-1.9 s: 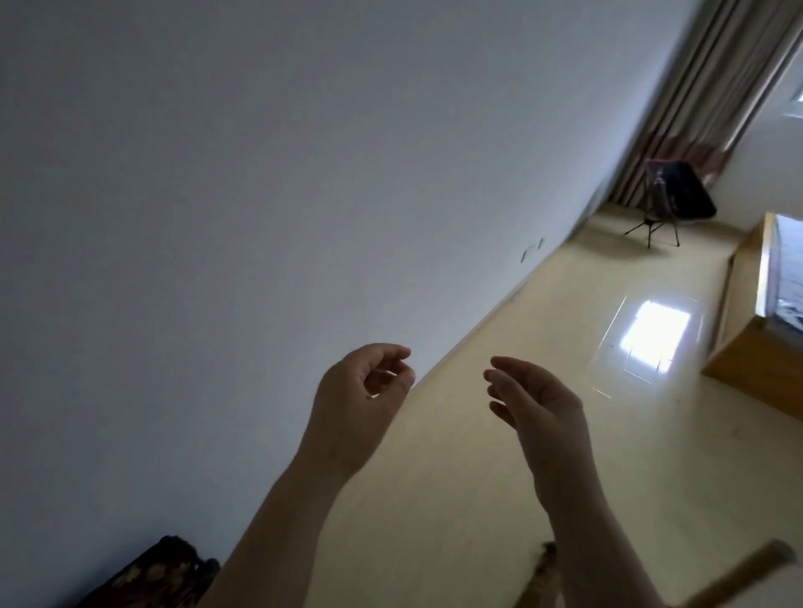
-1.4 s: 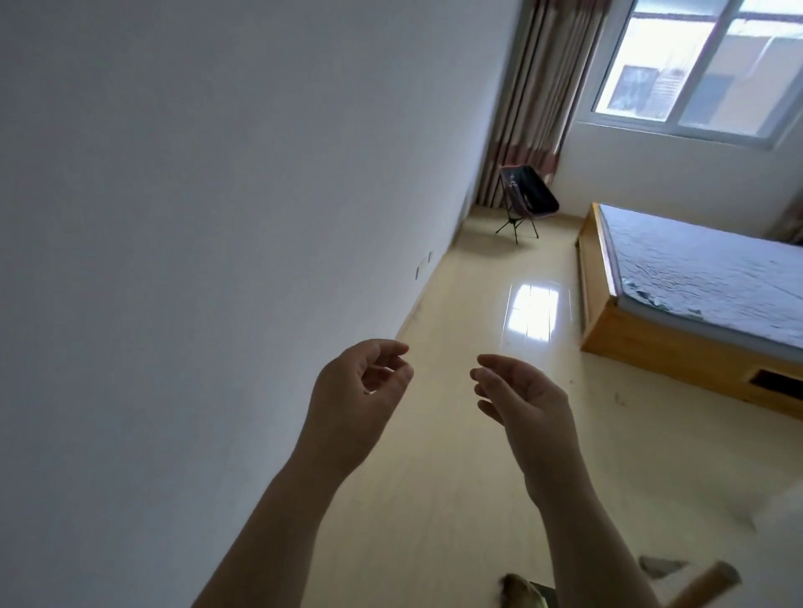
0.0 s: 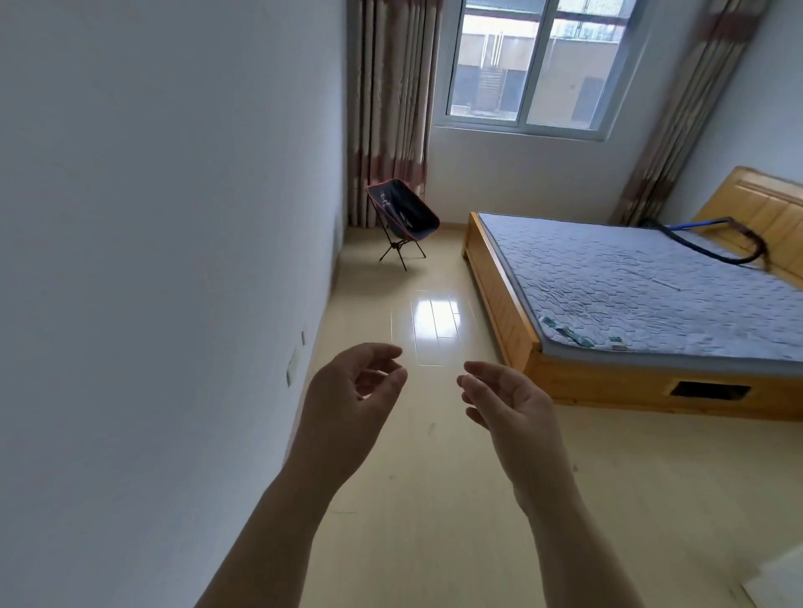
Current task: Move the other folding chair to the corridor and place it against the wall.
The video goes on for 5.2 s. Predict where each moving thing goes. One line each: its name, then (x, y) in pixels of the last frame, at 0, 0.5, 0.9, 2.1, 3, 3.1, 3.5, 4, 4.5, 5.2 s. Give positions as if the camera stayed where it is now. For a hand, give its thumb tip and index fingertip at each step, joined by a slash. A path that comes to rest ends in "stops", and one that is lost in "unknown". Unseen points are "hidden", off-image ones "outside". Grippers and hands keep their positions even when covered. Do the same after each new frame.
left hand: (402, 371)/(403, 349) (416, 244)/(416, 234) (403, 202)/(404, 196) (396, 150)/(397, 146) (394, 134)/(395, 130) (396, 131)/(396, 128) (390, 131)/(390, 128) (382, 130)/(383, 127) (380, 131)/(380, 129) (366, 155)/(367, 153)
right hand: (462, 377)/(465, 363) (451, 248)/(453, 240) (429, 206)/(430, 199) (415, 152)/(415, 148) (409, 136)/(409, 134) (411, 133)/(410, 131) (406, 133)/(405, 130) (398, 133)/(397, 131) (396, 139)/(395, 139) (377, 168)/(378, 173)

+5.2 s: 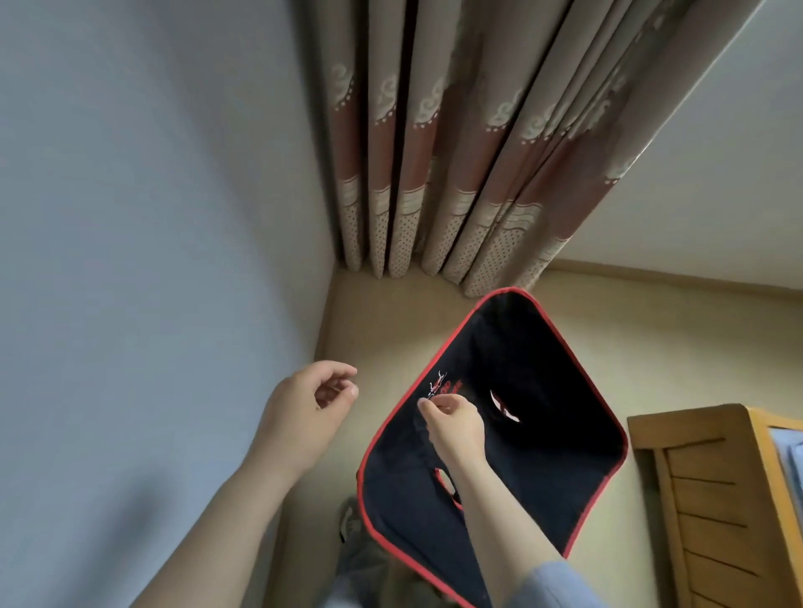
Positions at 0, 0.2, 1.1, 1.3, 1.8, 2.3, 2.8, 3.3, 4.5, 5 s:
black folding chair with red trim: (496, 445) (494, 440) (533, 464) (567, 482) (617, 522) (649, 572) (626, 589) (617, 564) outside hidden
left hand: (352, 387)/(360, 374) (349, 384)/(357, 373) (452, 395)/(457, 391) (520, 411)/(527, 406) (733, 546)/(760, 536) outside outside (802, 604)/(778, 580) unknown
right hand: (421, 397)/(424, 400) (400, 391)/(419, 394) (483, 460)/(479, 453) (548, 499)/(543, 488) outside outside outside outside unknown

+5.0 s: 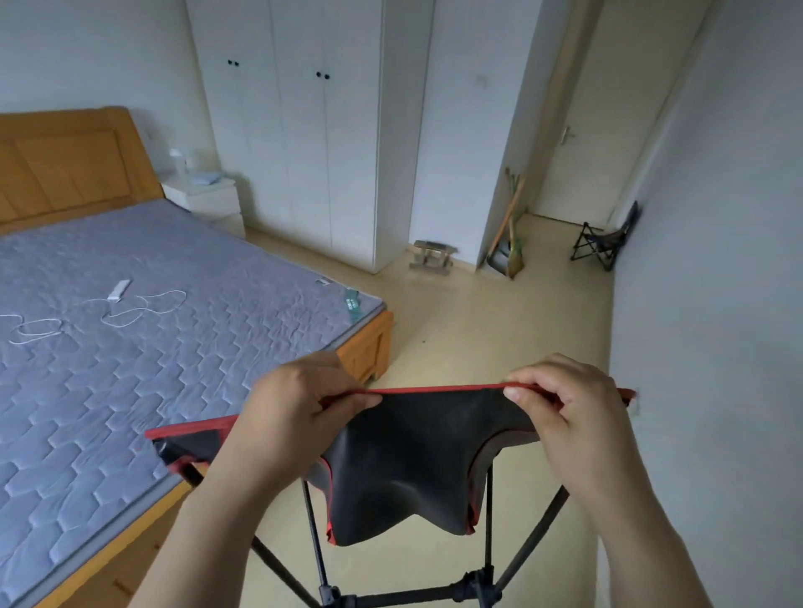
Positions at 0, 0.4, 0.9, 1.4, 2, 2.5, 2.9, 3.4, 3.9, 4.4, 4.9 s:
black folding chair with red trim: (404, 454) (458, 360) (534, 281) (543, 230) (563, 200) (565, 184) (576, 173) (602, 168) (608, 163) (619, 159) (618, 156)
left hand: (375, 393)/(368, 403) (455, 308)/(446, 321) (528, 245)/(517, 257) (540, 203)/(535, 215) (564, 175)/(558, 186) (563, 165)/(560, 174) (575, 157)/(571, 167) (597, 157)/(594, 162) (606, 151)/(602, 158) (615, 151)/(612, 153) (616, 150)/(613, 152)
right hand: (510, 389)/(501, 390) (546, 333)/(542, 335) (598, 267)/(592, 268) (598, 220)/(591, 220) (603, 197)/(598, 196) (599, 180)/(594, 179) (606, 173)/(603, 171) (626, 166)/(623, 165) (631, 162)/(627, 161) (638, 157)/(636, 156) (636, 155)/(634, 155)

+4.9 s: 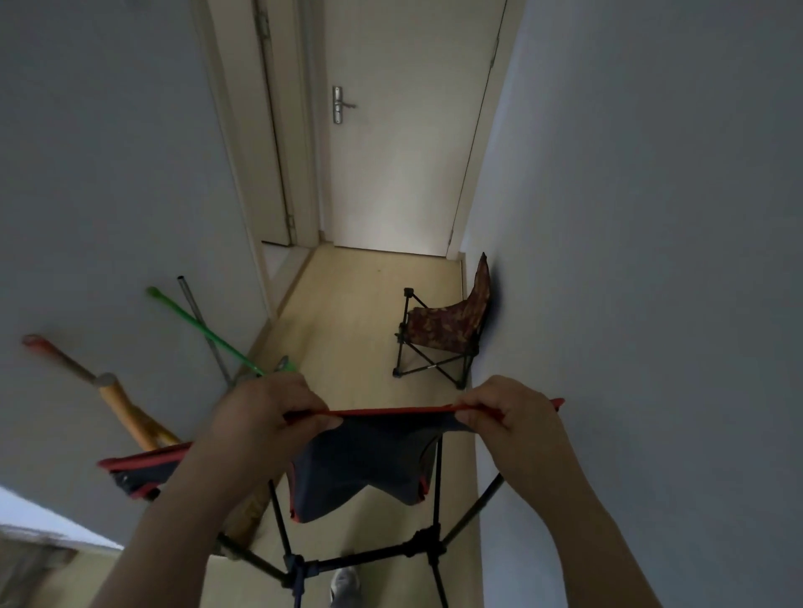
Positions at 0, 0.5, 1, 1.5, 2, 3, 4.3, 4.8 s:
black folding chair with red trim: (364, 458) (360, 369) (364, 331) (364, 339) (370, 351) (374, 355) (419, 416) (424, 433)
left hand: (342, 426)/(331, 429) (352, 290)/(348, 311) (365, 279)/(364, 285) (379, 301)/(379, 305) (387, 321)/(389, 324) (359, 351)/(360, 354) (421, 478)/(420, 472) (430, 526)/(427, 515)
right hand: (460, 408)/(451, 408) (428, 307)/(420, 307) (423, 279)/(419, 279) (415, 289)/(413, 290) (423, 306)/(420, 307) (382, 328)/(393, 348) (458, 446)/(462, 438) (470, 484)/(470, 483)

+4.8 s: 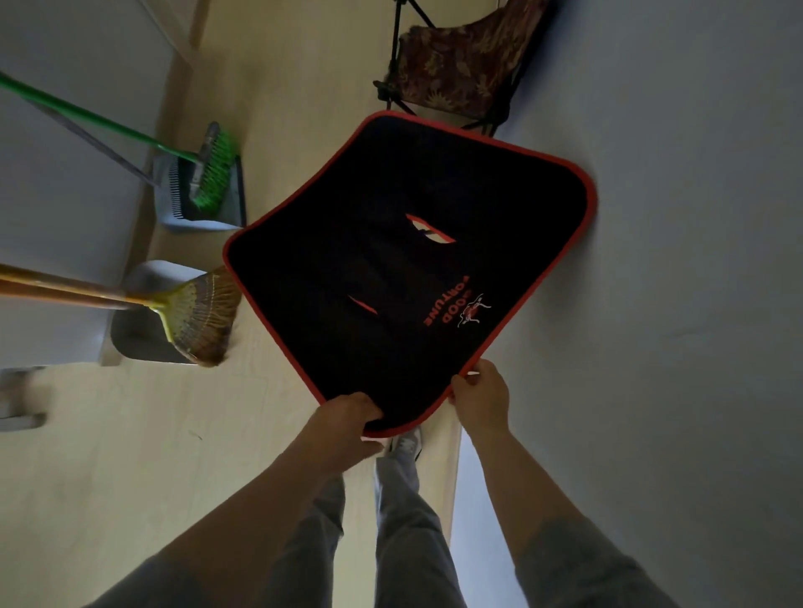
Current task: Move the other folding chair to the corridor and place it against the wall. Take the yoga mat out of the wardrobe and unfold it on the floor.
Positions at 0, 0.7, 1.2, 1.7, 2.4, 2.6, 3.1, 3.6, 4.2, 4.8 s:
black folding chair with red trim: (404, 266) (406, 268) (425, 256) (435, 250) (444, 240) (427, 249) (427, 249) (427, 249) (427, 249) hidden
left hand: (390, 434)/(389, 410) (354, 409)/(357, 391) (401, 390)/(400, 381) (404, 396)/(404, 374) (422, 381)/(418, 345) (408, 389)/(405, 347) (336, 449)/(333, 371) outside/(80, 532) unknown
right hand: (458, 368)/(459, 364) (436, 402)/(436, 418) (525, 368)/(519, 380) (505, 382)/(507, 397) (532, 376)/(556, 379) (523, 393)/(543, 385) (499, 435)/(533, 390) (536, 532)/(574, 358) unknown

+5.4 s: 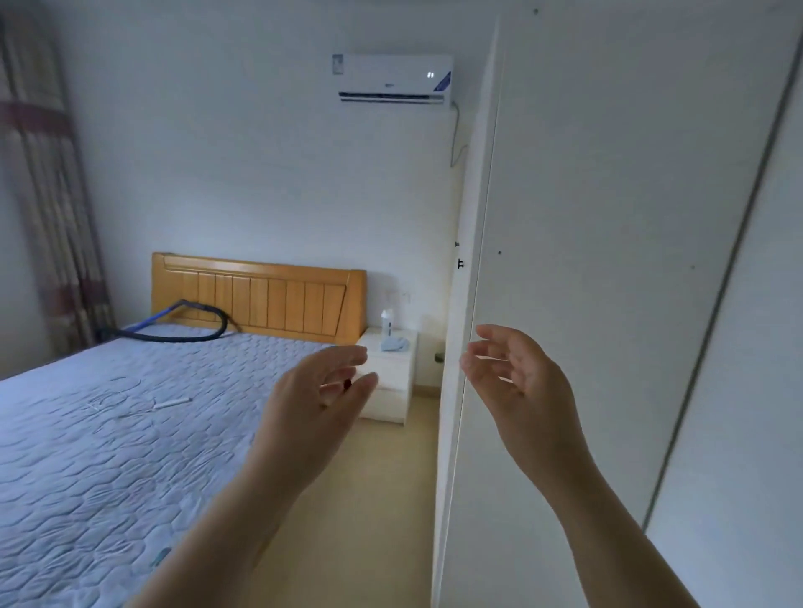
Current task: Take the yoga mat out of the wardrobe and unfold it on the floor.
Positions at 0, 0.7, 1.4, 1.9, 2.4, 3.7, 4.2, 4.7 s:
white wardrobe door with black knob: (462, 313) (462, 313) (462, 313) (462, 313) (462, 313) (426, 221) (396, 225) (375, 231)
left hand: (375, 378)/(372, 353) (285, 273)/(289, 260) (333, 253)/(336, 246) (363, 251)/(367, 247) (415, 252)/(420, 247) (424, 223)/(431, 218) (402, 224)/(399, 223) (375, 226)/(374, 224)
right hand: (464, 357)/(472, 329) (338, 262)/(347, 251) (368, 251)/(373, 244) (392, 253)/(397, 248) (439, 260)/(444, 256) (427, 258)/(426, 257) (403, 257)/(397, 257) (366, 259)/(365, 255)

